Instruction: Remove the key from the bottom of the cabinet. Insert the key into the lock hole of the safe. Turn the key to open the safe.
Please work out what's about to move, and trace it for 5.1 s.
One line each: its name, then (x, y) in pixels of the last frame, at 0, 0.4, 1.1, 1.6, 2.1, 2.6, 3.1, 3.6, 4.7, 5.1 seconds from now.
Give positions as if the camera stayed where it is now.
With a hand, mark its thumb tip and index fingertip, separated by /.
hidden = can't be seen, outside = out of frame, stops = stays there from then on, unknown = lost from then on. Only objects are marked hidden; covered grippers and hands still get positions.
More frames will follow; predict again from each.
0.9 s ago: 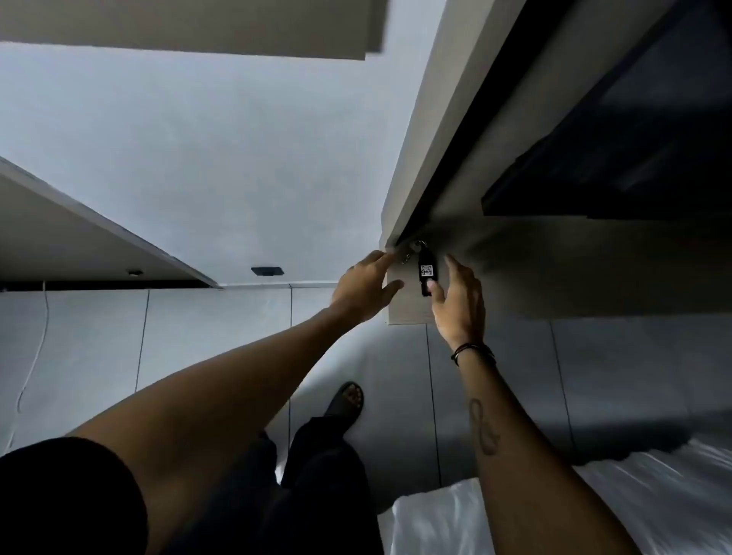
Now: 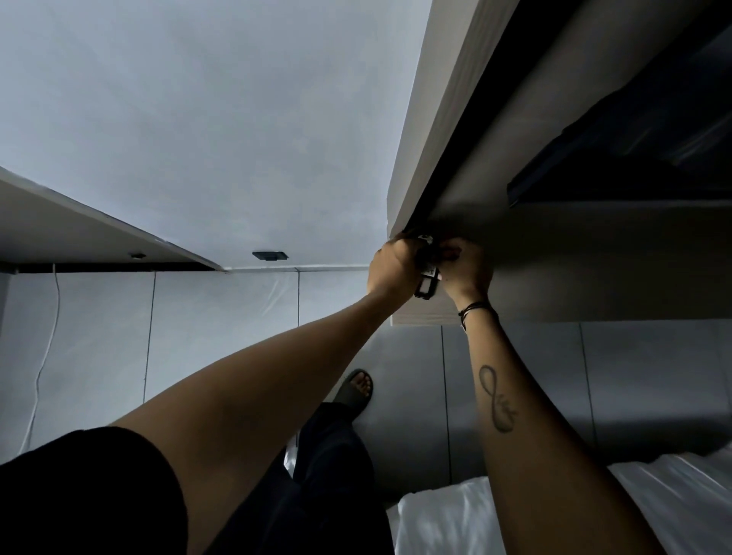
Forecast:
keys with black QR-code fob: (428, 269) (415, 279) (287, 265) outside hidden hidden hidden hidden hidden hidden
left hand: (417, 257)/(421, 244) (399, 270)/(405, 265) (271, 257)/(274, 249) outside unknown
right hand: (437, 261)/(435, 250) (422, 267)/(424, 259) (292, 252)/(297, 241) outside unknown

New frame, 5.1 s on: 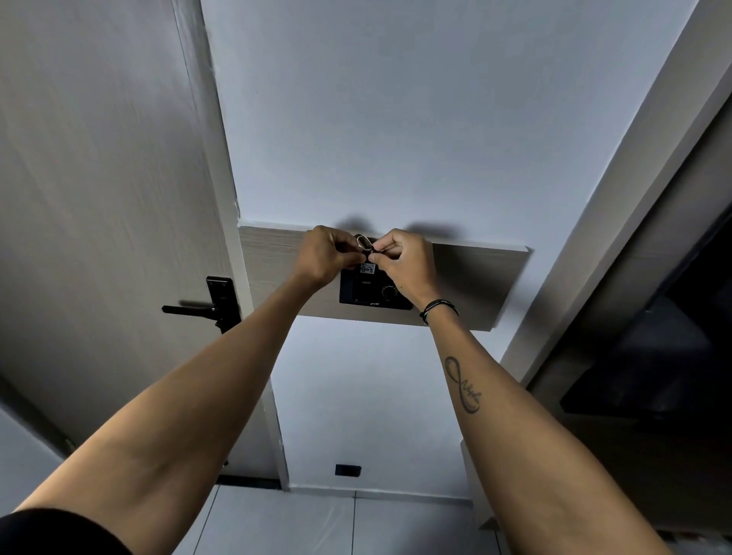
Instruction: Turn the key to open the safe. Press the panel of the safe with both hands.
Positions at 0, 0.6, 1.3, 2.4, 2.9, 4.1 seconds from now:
left hand: (359, 262)/(358, 255) (358, 267)/(357, 258) (359, 267)/(356, 262) (350, 270)/(350, 264) (330, 263)/(332, 262) (335, 270)/(324, 230)
right hand: (371, 259)/(375, 253) (372, 263)/(374, 256) (373, 265)/(375, 259) (378, 272)/(380, 269) (410, 261)/(414, 261) (407, 278)/(428, 238)

